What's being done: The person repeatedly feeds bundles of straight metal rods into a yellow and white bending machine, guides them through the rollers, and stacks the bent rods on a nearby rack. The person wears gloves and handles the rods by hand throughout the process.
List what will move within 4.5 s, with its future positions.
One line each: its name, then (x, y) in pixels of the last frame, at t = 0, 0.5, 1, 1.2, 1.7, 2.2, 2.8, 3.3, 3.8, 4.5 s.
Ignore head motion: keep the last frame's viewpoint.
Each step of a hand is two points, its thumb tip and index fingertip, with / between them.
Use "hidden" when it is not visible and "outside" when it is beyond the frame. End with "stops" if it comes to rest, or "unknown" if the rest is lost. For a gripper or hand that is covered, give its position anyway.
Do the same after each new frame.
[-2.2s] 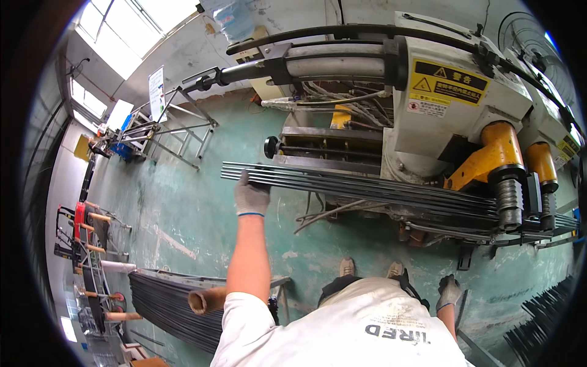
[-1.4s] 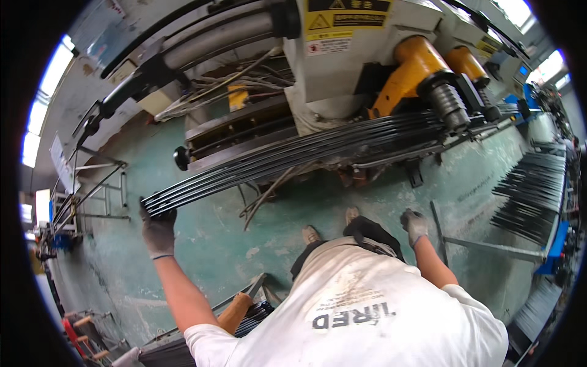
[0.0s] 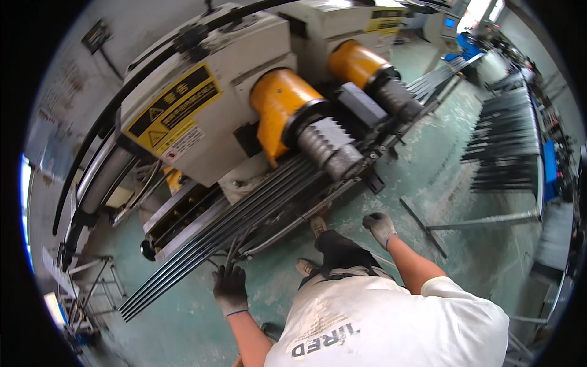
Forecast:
bundle of dark metal rods: (307, 174) (350, 144) (364, 139) (372, 142) (381, 145) (376, 144) (380, 142) (388, 142) (385, 145) (380, 135)
left hand: (225, 271)/(234, 271) (158, 290)/(167, 269) (86, 266)/(95, 248) (55, 226)/(64, 204) outside outside outside outside outside outside
right hand: (367, 217)/(366, 222) (381, 132)/(371, 130) (373, 114)/(364, 111) (366, 108)/(359, 105) (366, 111)/(361, 104) (364, 113)/(359, 105) (364, 112)/(361, 104) (364, 111)/(362, 109) (358, 119)/(353, 119) (357, 127)/(354, 121)

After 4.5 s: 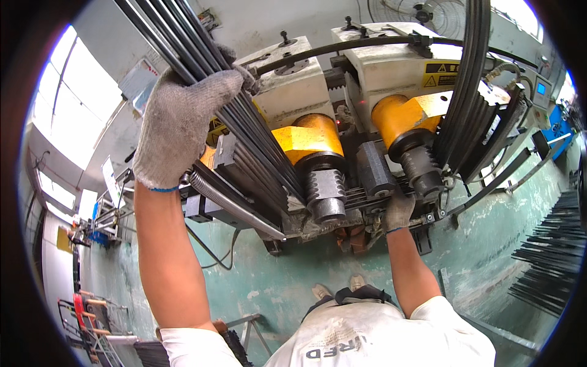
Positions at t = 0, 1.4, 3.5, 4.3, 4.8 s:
bundle of dark metal rods: (362, 198) outside hidden hidden hidden
left hand: (235, 86)/(231, 66) outside unknown
right hand: (393, 183)/(394, 176) (289, 281)/(283, 268) outside outside outside

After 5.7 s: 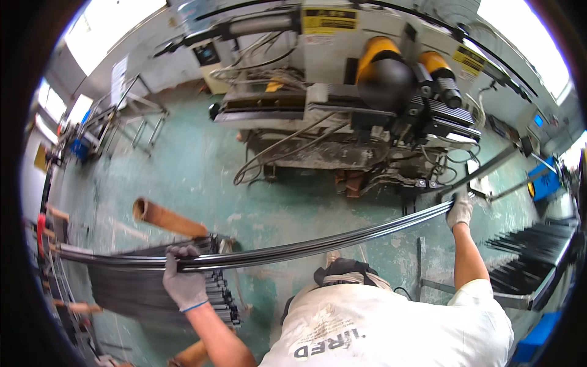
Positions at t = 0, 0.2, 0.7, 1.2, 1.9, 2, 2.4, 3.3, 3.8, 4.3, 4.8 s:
bundle of dark metal rods: (275, 254) (310, 202) (368, 133) (390, 108) (405, 109) (406, 109) (406, 109) (382, 105) (367, 111) (390, 116) (376, 110)
left hand: (173, 251)/(177, 246) (207, 196)/(209, 188) (189, 124)/(197, 119) (243, 95)/(251, 93) (244, 92)/(251, 91) (258, 91)/(265, 90) (257, 84)/(267, 83) (252, 90)/(260, 89) (179, 104)/(185, 102) (178, 103)/(186, 99) (193, 133)/(204, 133)
right hand: (456, 206)/(457, 202) (436, 195)/(434, 186) (447, 139)/(440, 139) (433, 111)/(426, 107) (425, 106)/(421, 107) (427, 105)/(422, 109) (427, 107)/(426, 106) (429, 144)/(429, 148) (388, 201)/(386, 204) (371, 197)/(371, 203) (374, 183)/(377, 191)

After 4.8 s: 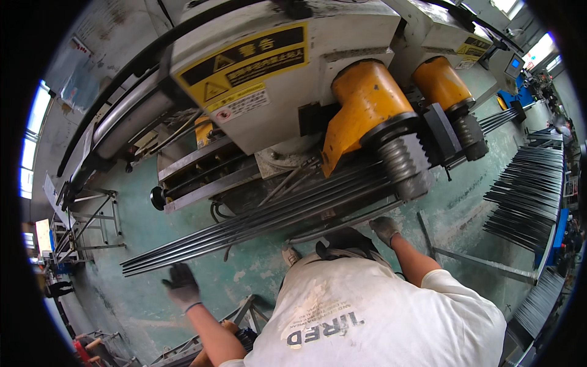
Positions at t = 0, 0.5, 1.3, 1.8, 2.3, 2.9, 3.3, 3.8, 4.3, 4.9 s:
bundle of dark metal rods: (367, 182) (367, 182) (402, 154) (383, 148) (397, 153) (405, 155) (405, 156) (405, 155) (399, 153) (415, 162)
left hand: (162, 277)/(170, 264) (260, 254)/(256, 247) (196, 255)/(213, 237) (119, 238)/(128, 193) outside outside (477, 1)/outside unknown
right hand: (370, 223)/(374, 224) (384, 216)/(385, 215) (435, 169)/(431, 162) (440, 140)/(427, 134) (435, 130)/(428, 121) (433, 130)/(427, 122) (432, 130)/(425, 120) (431, 129)/(426, 121) (433, 131)/(428, 122) (415, 141)/(414, 129)

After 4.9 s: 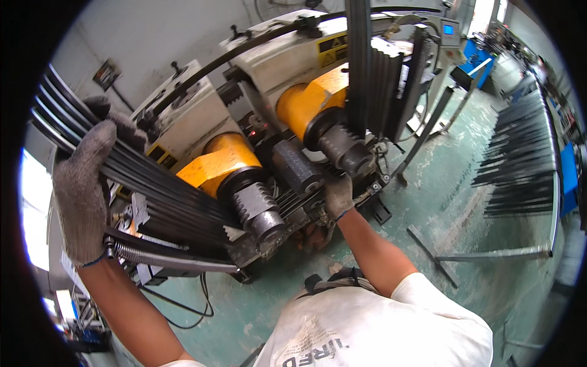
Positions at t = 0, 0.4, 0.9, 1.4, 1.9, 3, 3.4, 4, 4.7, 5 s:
bundle of dark metal rods: (298, 200) (292, 199) (289, 197) (309, 249) outside hidden hidden hidden hidden hidden
left hand: (106, 120)/(119, 115) (99, 134)/(108, 136) (110, 157)/(112, 126) (114, 286)/(110, 278) unknown
right hand: (319, 174)/(314, 164) (320, 173)/(316, 164) (319, 174)/(316, 164) (345, 182)/(336, 179) (275, 302)/(260, 295) unknown

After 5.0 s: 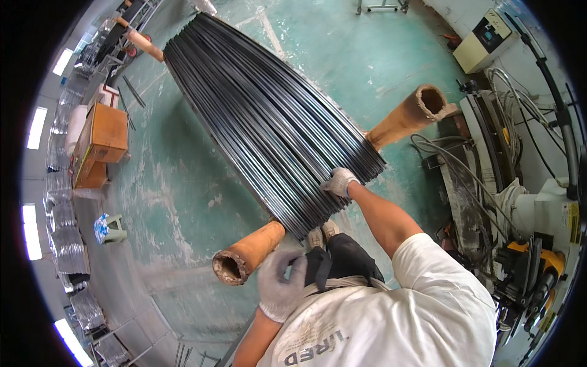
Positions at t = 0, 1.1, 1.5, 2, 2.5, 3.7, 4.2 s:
bundle of dark metal rods: (275, 124) (386, 250) (501, 265) (524, 250) (527, 257) (525, 296) (520, 289)
left hand: (298, 259)/(297, 254) (370, 194)/(373, 198) (529, 205)/(531, 197) (553, 190)/(550, 182) (572, 215)/(570, 207) (536, 155)/(534, 161) (526, 156)/(526, 158)
right hand: (323, 185)/(335, 180) (425, 333)/(427, 333) (480, 317)/(482, 312) (510, 290)/(511, 282) (501, 276)/(505, 272) (523, 309)/(524, 304) (523, 305)/(523, 299)

